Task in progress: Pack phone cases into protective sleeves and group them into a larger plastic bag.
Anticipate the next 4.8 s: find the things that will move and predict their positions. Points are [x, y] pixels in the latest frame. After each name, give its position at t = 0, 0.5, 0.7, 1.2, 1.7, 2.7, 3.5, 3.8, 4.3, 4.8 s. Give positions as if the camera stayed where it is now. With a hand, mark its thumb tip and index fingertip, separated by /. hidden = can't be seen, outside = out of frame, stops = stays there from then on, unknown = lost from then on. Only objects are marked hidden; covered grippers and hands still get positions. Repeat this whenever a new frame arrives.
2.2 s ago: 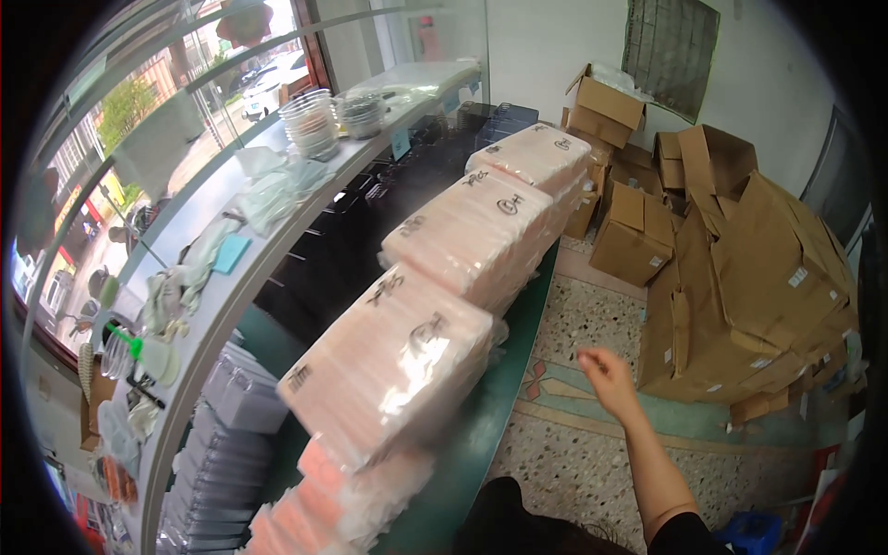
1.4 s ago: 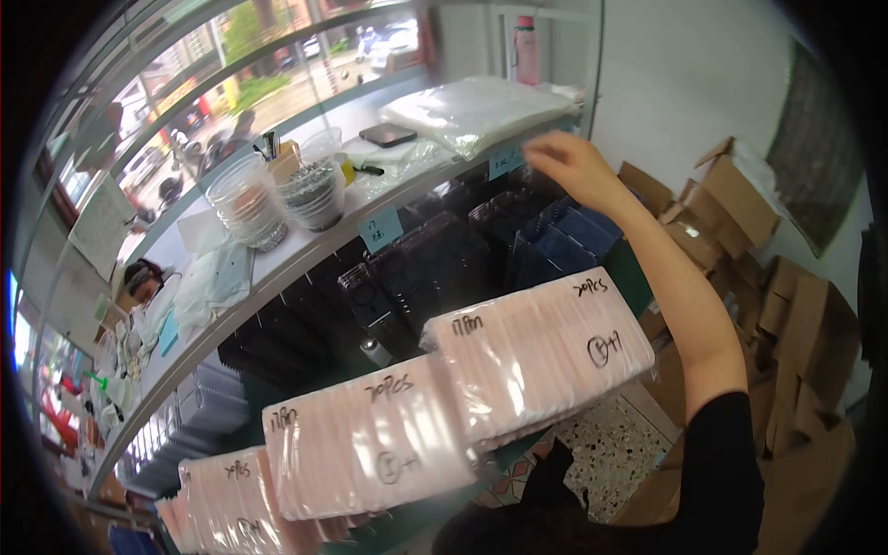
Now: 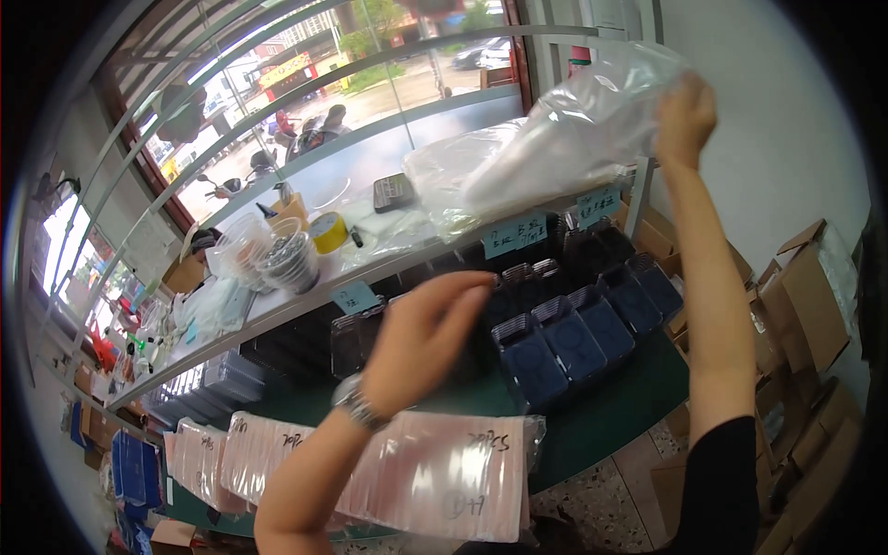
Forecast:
clear plastic bags: [583, 128] [748, 422] outside outside [178, 549] [163, 485] [164, 481] [162, 477] [157, 466] [157, 466]
left hand: [478, 308]/[485, 282] [726, 412]/[722, 287] outside/[483, 549] outside outside/[189, 554] [162, 494]/[155, 491] [190, 510]/[187, 507] [185, 506]/[185, 506] [176, 477]/[180, 476] [194, 450]/[205, 455]

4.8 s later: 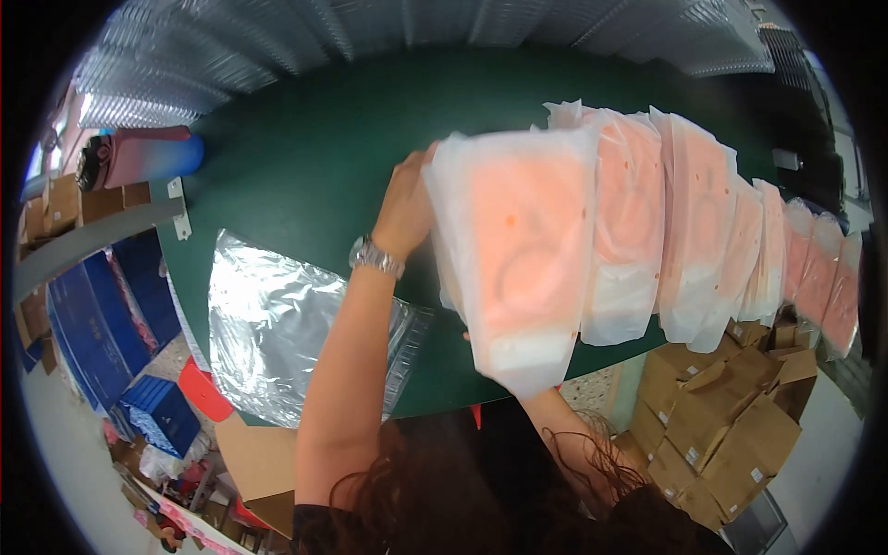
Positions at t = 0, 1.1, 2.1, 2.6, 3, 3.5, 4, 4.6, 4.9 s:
stack of sleeved pink phone cases: [513, 250] [429, 300] [375, 308] [411, 287] [428, 286] [430, 281] [415, 283] [409, 284] [409, 290]
left hand: [436, 155]/[452, 163] [371, 343]/[387, 295] [288, 321]/[297, 288] [332, 331]/[323, 306] [396, 334]/[291, 307] [428, 342]/[327, 296] unknown
right hand: [505, 321]/[496, 302] [490, 236]/[441, 246] [437, 309]/[463, 270] [493, 294]/[502, 251] [491, 292]/[511, 238] [474, 296]/[507, 224] [477, 290]/[504, 228] [448, 217]/[450, 187] [449, 219]/[455, 175]

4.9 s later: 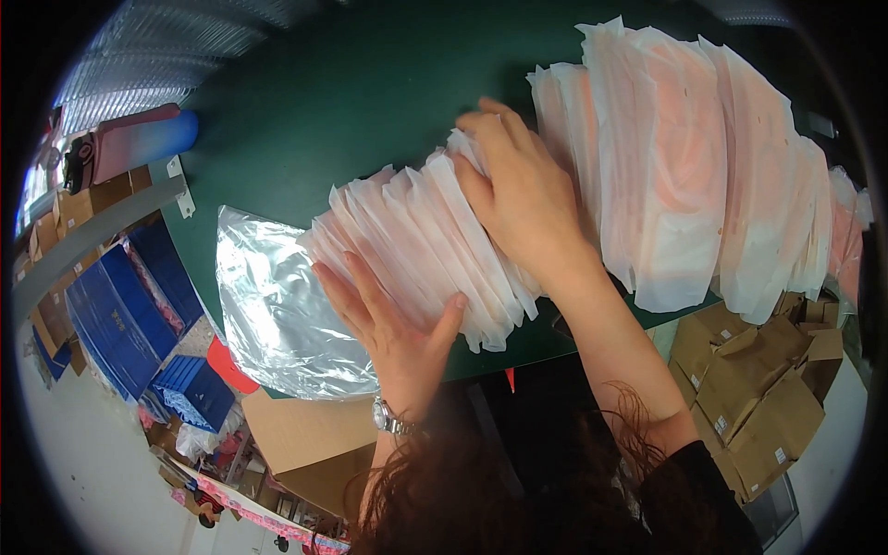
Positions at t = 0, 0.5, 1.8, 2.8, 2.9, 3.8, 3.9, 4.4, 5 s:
stack of sleeved pink phone cases: [423, 243] [431, 236] [424, 241] [429, 233] [433, 232] [423, 235] [416, 238] [413, 245] [407, 255]
right hand: [471, 162]/[474, 112] [529, 210]/[528, 169] [468, 216]/[452, 159] [482, 253]/[473, 186] [480, 257]/[471, 190] [446, 271]/[466, 171] [440, 273]/[469, 166] [426, 282]/[472, 157] [425, 278]/[456, 160]

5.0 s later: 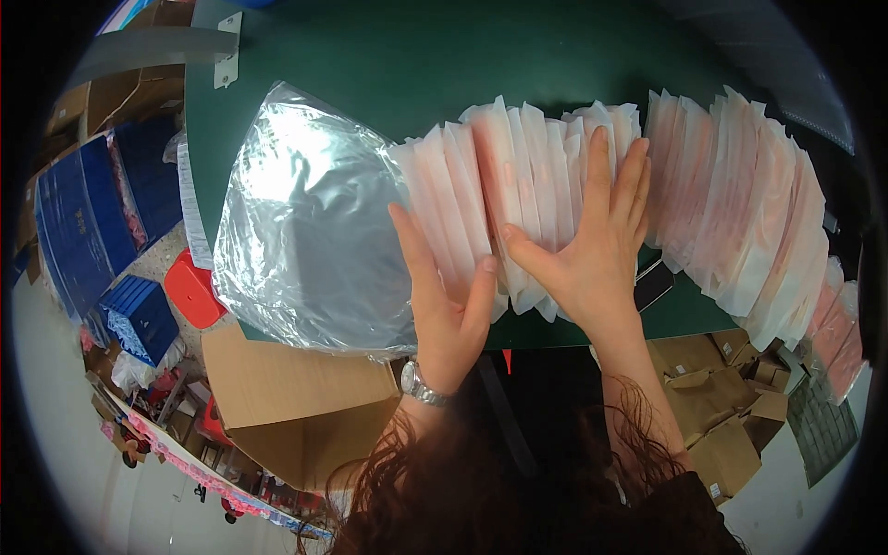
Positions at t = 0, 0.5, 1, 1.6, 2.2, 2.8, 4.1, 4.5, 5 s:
stack of sleeved pink phone cases: [516, 201] [505, 203] [509, 203] [529, 204] [458, 367] [458, 331] [479, 302] [468, 295] [470, 303]
left hand: [484, 263]/[396, 207] [435, 253]/[376, 201] [457, 247]/[390, 194] [505, 242]/[443, 187] [488, 383]/[413, 352] [453, 376]/[384, 343] [445, 331]/[435, 254] [444, 307]/[409, 203] [459, 287]/[460, 215]

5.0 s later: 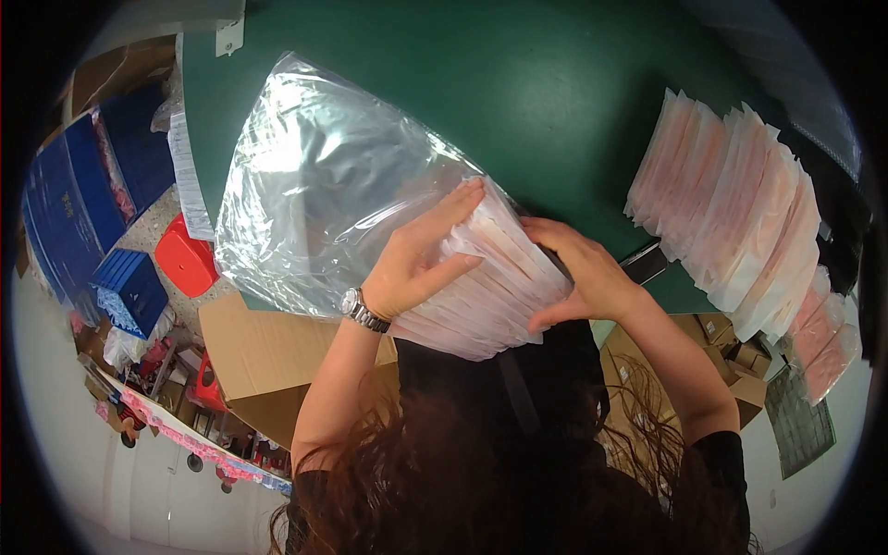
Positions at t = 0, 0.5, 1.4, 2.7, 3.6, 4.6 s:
clear plastic bag: [347, 191] [324, 193] [336, 197] [338, 191] [368, 207] [398, 187]
stack of sleeved pink phone cases: [483, 275] [446, 278] [470, 293] [469, 290] [463, 294] [452, 236]
left hand: [474, 260]/[479, 192] [342, 205]/[364, 202] [457, 335]/[422, 302] [389, 172]/[377, 177] [370, 325]/[347, 312] [400, 274]/[397, 255]
right hand: [533, 320]/[528, 221] [463, 274]/[517, 177] [471, 318]/[514, 243] [459, 349]/[473, 276] [460, 337]/[483, 243] [510, 162]/[503, 144]

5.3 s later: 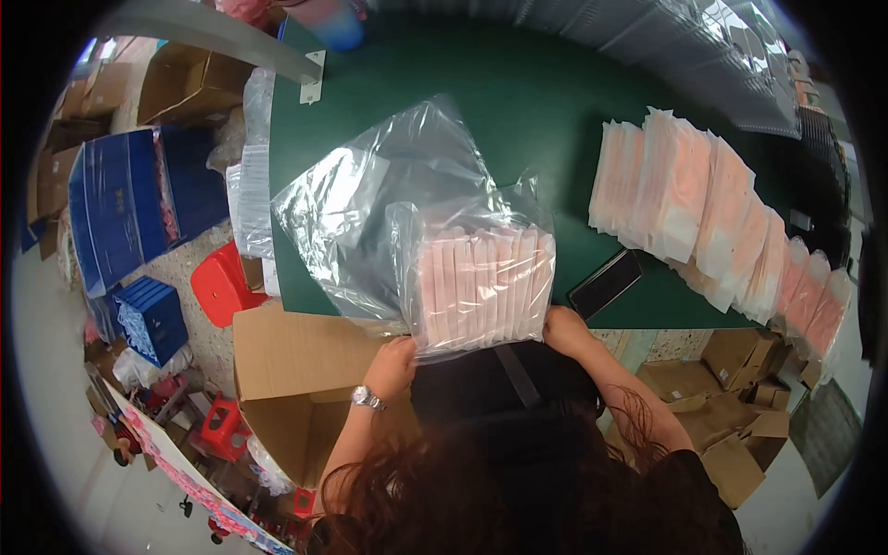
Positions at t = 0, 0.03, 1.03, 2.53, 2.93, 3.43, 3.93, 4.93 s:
clear plastic bag: [472, 271] [472, 270] [466, 180] [452, 165] [464, 170] [474, 161] [504, 147] [504, 147]
stack of sleeved pink phone cases: [481, 289] [482, 288] [474, 167] [440, 153] [441, 144] [469, 123] stops
left hand: [416, 354]/[423, 339] [418, 351]/[425, 336] [406, 298]/[410, 266] [446, 253]/[440, 235] [432, 256]/[419, 226] [473, 249]/[432, 205] [452, 208]/[428, 190] [651, 157]/[644, 163]
right hand: [544, 323]/[540, 319] [542, 320]/[538, 315] [464, 249]/[447, 235] [494, 201]/[493, 203] [451, 236]/[449, 230] [599, 265]/[588, 255] [561, 290]/[556, 279] [632, 257]/[630, 232]

